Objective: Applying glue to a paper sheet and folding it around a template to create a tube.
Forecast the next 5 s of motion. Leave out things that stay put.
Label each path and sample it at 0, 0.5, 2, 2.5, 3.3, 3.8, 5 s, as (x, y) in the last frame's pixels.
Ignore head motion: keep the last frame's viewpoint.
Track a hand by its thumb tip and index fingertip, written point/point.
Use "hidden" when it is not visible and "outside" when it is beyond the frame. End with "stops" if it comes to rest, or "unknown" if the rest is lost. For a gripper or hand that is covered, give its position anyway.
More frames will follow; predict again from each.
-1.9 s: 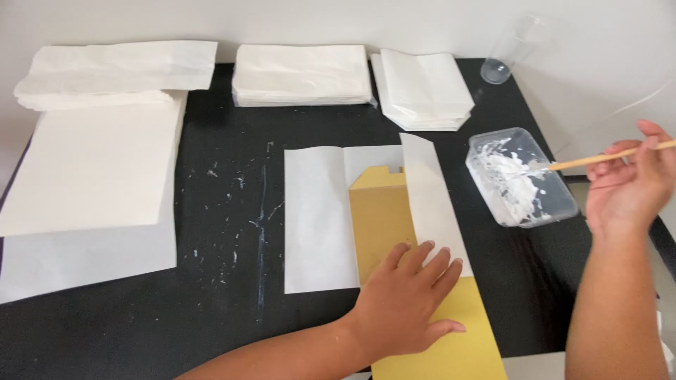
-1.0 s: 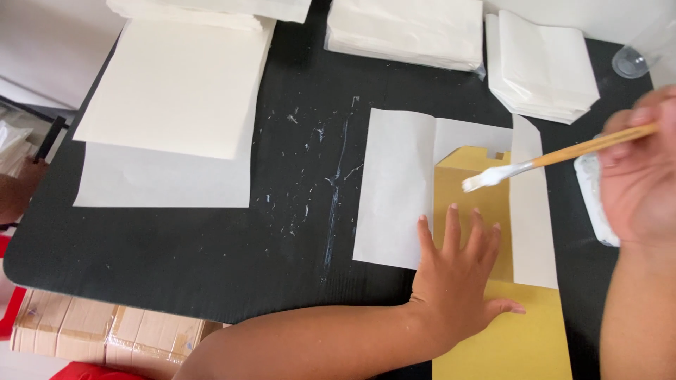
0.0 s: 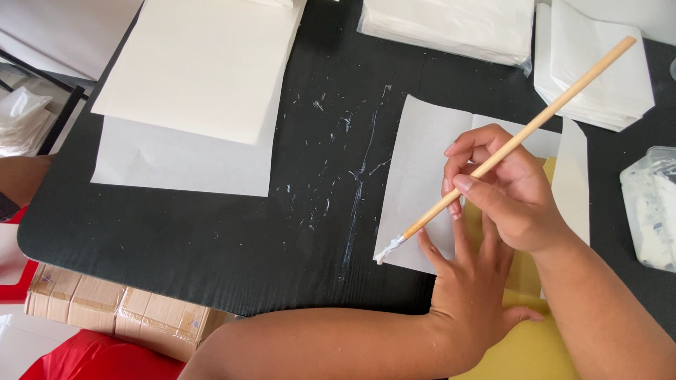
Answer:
long wooden glue brush: (509, 147) (490, 147) (488, 147) (500, 141) (503, 138) (527, 123) (486, 104)
right hand: (459, 181)/(451, 159) (445, 176)/(441, 158) (441, 177)/(439, 159) (446, 170)/(447, 149) (449, 166)/(450, 146) (486, 127)/(492, 111) (440, 119)/(452, 109)

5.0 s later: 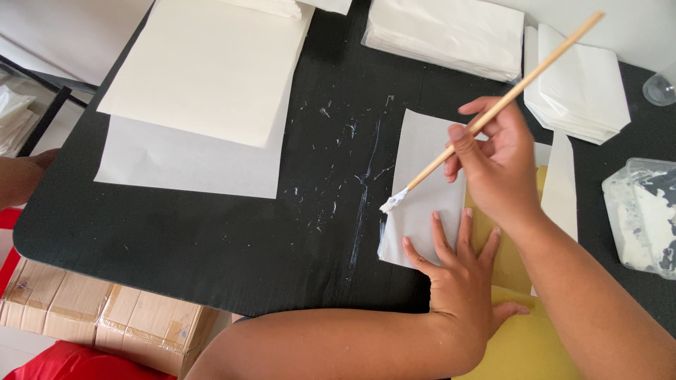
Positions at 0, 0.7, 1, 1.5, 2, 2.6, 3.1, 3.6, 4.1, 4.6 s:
long wooden glue brush: (493, 112) (524, 102) (518, 121) (530, 105) (454, 114) (492, 90) (524, 72) (524, 81) (528, 72) (517, 70)
right hand: (451, 125)/(461, 116) (478, 117)/(488, 103) (481, 136)/(480, 119) (482, 118)/(486, 105) (437, 113)/(439, 116) (467, 94)/(471, 91) (476, 86)/(492, 90) (473, 99)/(488, 102) (483, 87)/(491, 86) (482, 80)/(487, 73)

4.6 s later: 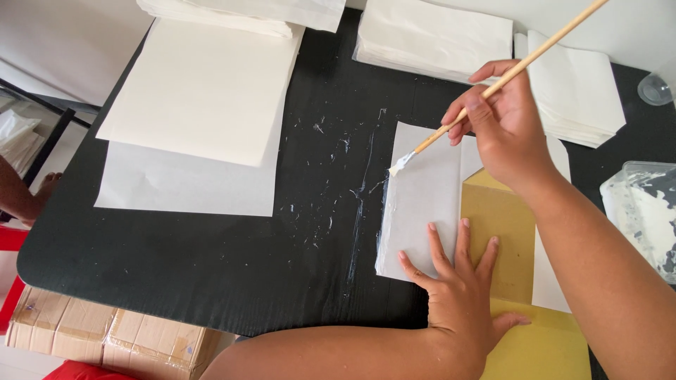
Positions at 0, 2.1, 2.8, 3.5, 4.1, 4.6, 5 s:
long wooden glue brush: (501, 82) outside outside outside outside (500, 84) (498, 74)
left hand: (532, 318)/(497, 239) (523, 318)/(496, 241) (518, 316)/(500, 242) (519, 319)/(497, 241) (526, 319)/(496, 240) (530, 315)/(496, 238) (530, 315)/(496, 237)
right hand: (466, 94)/(472, 86) outside outside outside outside (474, 88)/(483, 97) (469, 81)/(476, 87)

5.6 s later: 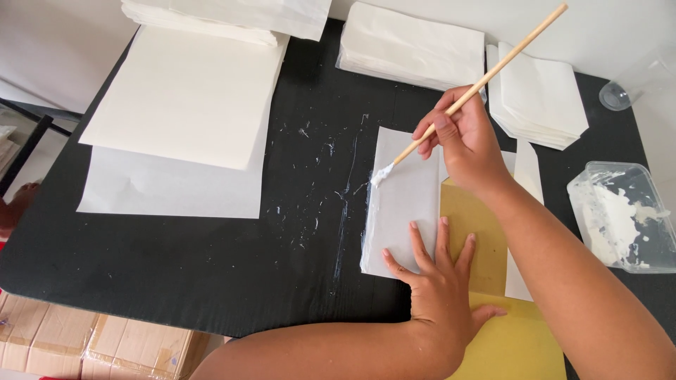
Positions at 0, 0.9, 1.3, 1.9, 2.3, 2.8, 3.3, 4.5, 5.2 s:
long wooden glue brush: (469, 94) (455, 74) (453, 70) (453, 67) (450, 60) (446, 57) (465, 55) outside (605, 86)
right hand: (439, 109)/(440, 112) (436, 71)/(445, 81) (433, 69)/(442, 79) (436, 61)/(446, 71) (437, 54)/(444, 66) (432, 53)/(441, 62) (439, 60)/(448, 66) outside (595, 79)/(604, 70)

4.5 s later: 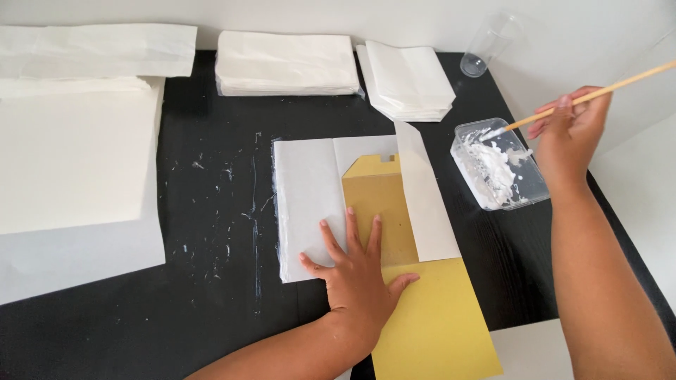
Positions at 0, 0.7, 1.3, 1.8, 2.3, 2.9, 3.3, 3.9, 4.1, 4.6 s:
long wooden glue brush: (581, 100) (420, 62) (303, 71) (301, 70) (314, 64) (292, 79) (336, 45) (514, 101) (508, 111) (517, 111)
right hand: (560, 96)/(561, 99) (411, 57)/(415, 49) (290, 74)/(291, 72) (285, 73)/(292, 73) (293, 70)/(302, 72) (271, 88)/(289, 91) (321, 39)/(333, 40) (493, 111)/(521, 101) (492, 106)/(520, 88) (401, 206)/(398, 175)

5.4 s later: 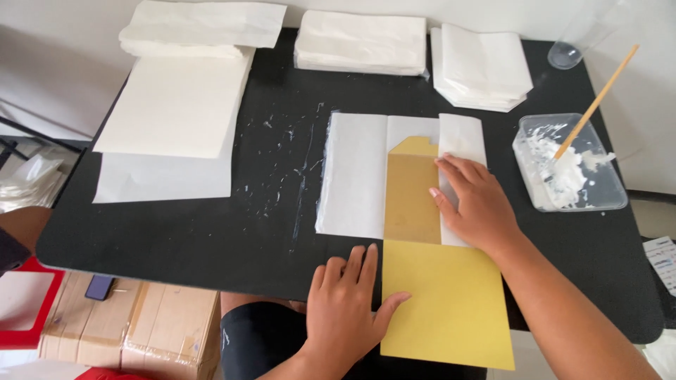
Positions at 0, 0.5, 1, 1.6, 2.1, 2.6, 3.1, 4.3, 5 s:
creased white paper sheet: (401, 177) (401, 177) (406, 174) (432, 169) (435, 176) (435, 177) (430, 178) (428, 187) (427, 186)
left hand: (408, 293)/(372, 249) (416, 288)/(378, 237) (422, 266)/(365, 222) (426, 298)/(411, 238) (418, 302)/(430, 237) (419, 300)/(433, 243) (441, 253)/(449, 208) (436, 117)/(431, 116) (433, 130)/(428, 115)
right hand: (435, 192)/(438, 160) (436, 192)/(439, 162) (437, 192)/(440, 161) (459, 184)/(450, 159) (471, 183)/(455, 161) (486, 184)/(458, 159) (477, 180)/(469, 160) (480, 180)/(453, 167) (475, 176)/(461, 168)

